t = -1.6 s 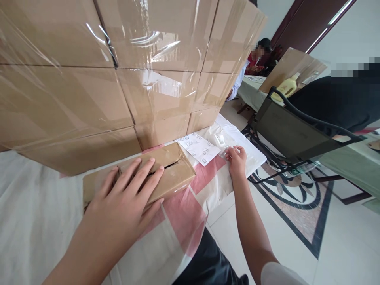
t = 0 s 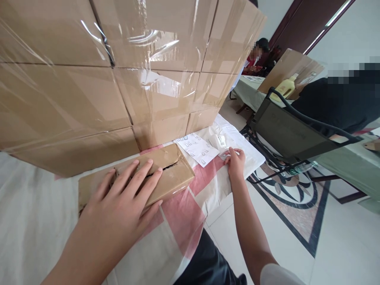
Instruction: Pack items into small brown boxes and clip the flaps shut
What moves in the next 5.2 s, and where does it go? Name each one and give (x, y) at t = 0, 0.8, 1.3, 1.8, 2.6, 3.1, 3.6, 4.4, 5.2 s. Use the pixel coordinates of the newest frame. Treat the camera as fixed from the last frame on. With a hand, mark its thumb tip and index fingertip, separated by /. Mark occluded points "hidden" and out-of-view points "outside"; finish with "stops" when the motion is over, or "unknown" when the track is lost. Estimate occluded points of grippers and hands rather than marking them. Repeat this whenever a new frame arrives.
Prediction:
strip of clear tape: hidden hidden hidden hidden hidden hidden (222, 156) (158, 230) (141, 233)
right hand: (229, 146)/(235, 150) (229, 147)/(230, 148) (225, 147)/(229, 146) (225, 149)/(229, 147) (226, 149)/(230, 149) (226, 151)/(230, 148) (225, 153)/(228, 147) (170, 220)/(173, 197) (164, 218)/(165, 192)

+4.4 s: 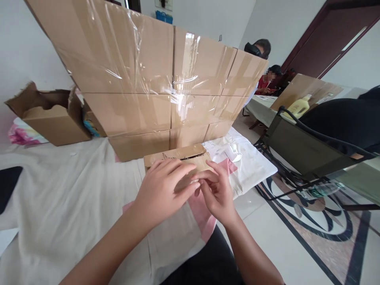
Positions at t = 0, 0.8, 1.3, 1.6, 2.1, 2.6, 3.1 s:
strip of clear tape: (197, 183) (186, 184) (188, 184) (157, 170) (159, 168) (162, 167) (163, 167)
left hand: (194, 179)/(195, 172) (181, 177)/(183, 173) (184, 176)/(183, 186) (149, 165)/(146, 169) (158, 168)/(157, 161) (162, 167)/(161, 157) (158, 169)/(160, 160)
right hand: (202, 182)/(208, 162) (195, 185)/(201, 163) (192, 185)/(197, 161) (200, 174)/(201, 163) (179, 162)/(175, 151) stops

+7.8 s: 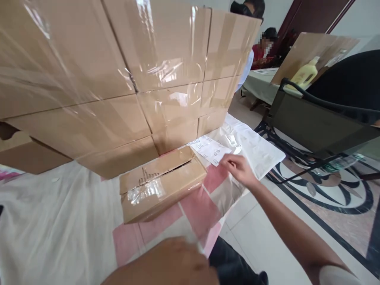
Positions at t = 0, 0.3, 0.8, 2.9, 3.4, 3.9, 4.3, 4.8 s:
small white sticker: hidden hidden hidden (197, 160) (200, 157) (202, 154) (203, 154) (201, 156)
left hand: outside (244, 191)/(239, 174) (238, 188)/(231, 172) unknown
right hand: (221, 161)/(221, 168) (215, 142)/(211, 144) (207, 157)/(202, 152) (199, 161)/(198, 161) (201, 158)/(199, 157) (203, 154)/(197, 151) (205, 153)/(194, 147) (203, 158)/(193, 150)

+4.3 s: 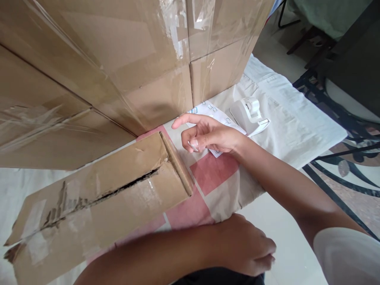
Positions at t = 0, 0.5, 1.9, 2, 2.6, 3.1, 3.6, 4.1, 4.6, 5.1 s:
small brown cardboard box: (101, 203) (101, 203) (101, 203) (101, 203) (101, 203) (101, 203) (101, 203) (101, 203) (101, 203) (109, 217)
small white sticker: (191, 146) (186, 150) (181, 181) (181, 182) (179, 182) (184, 193) (180, 195) stops
left hand: (275, 266)/(262, 253) (274, 265)/(261, 252) (272, 262)/(262, 252) (272, 262)/(262, 252) (271, 260)/(262, 254) (269, 259)/(261, 255) stops
right hand: (191, 148)/(174, 130) (189, 156)/(172, 136) (179, 181)/(149, 139) (179, 182)/(148, 141) (181, 178)/(145, 155) (191, 189)/(140, 169) (184, 189)/(141, 161) (183, 190)/(143, 162) (182, 186)/(145, 163) (176, 184)/(150, 154)

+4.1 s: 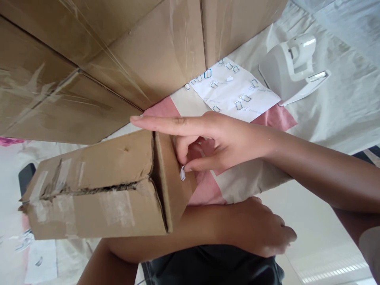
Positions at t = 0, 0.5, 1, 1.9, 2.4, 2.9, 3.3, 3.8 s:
small brown cardboard box: (110, 188) (110, 188) (112, 188) (110, 190) (107, 190) (103, 193) (100, 192) (137, 184)
small white sticker: (183, 173) (183, 174) (182, 173) (179, 177) (176, 178) (176, 178) (176, 178) hidden
right hand: (189, 167)/(134, 130) (186, 162)/(136, 131) (181, 160)/(145, 121) (178, 170)/(159, 145) (176, 170)/(158, 147) (173, 198)/(130, 163) (173, 191)/(139, 169) (168, 179)/(148, 163)

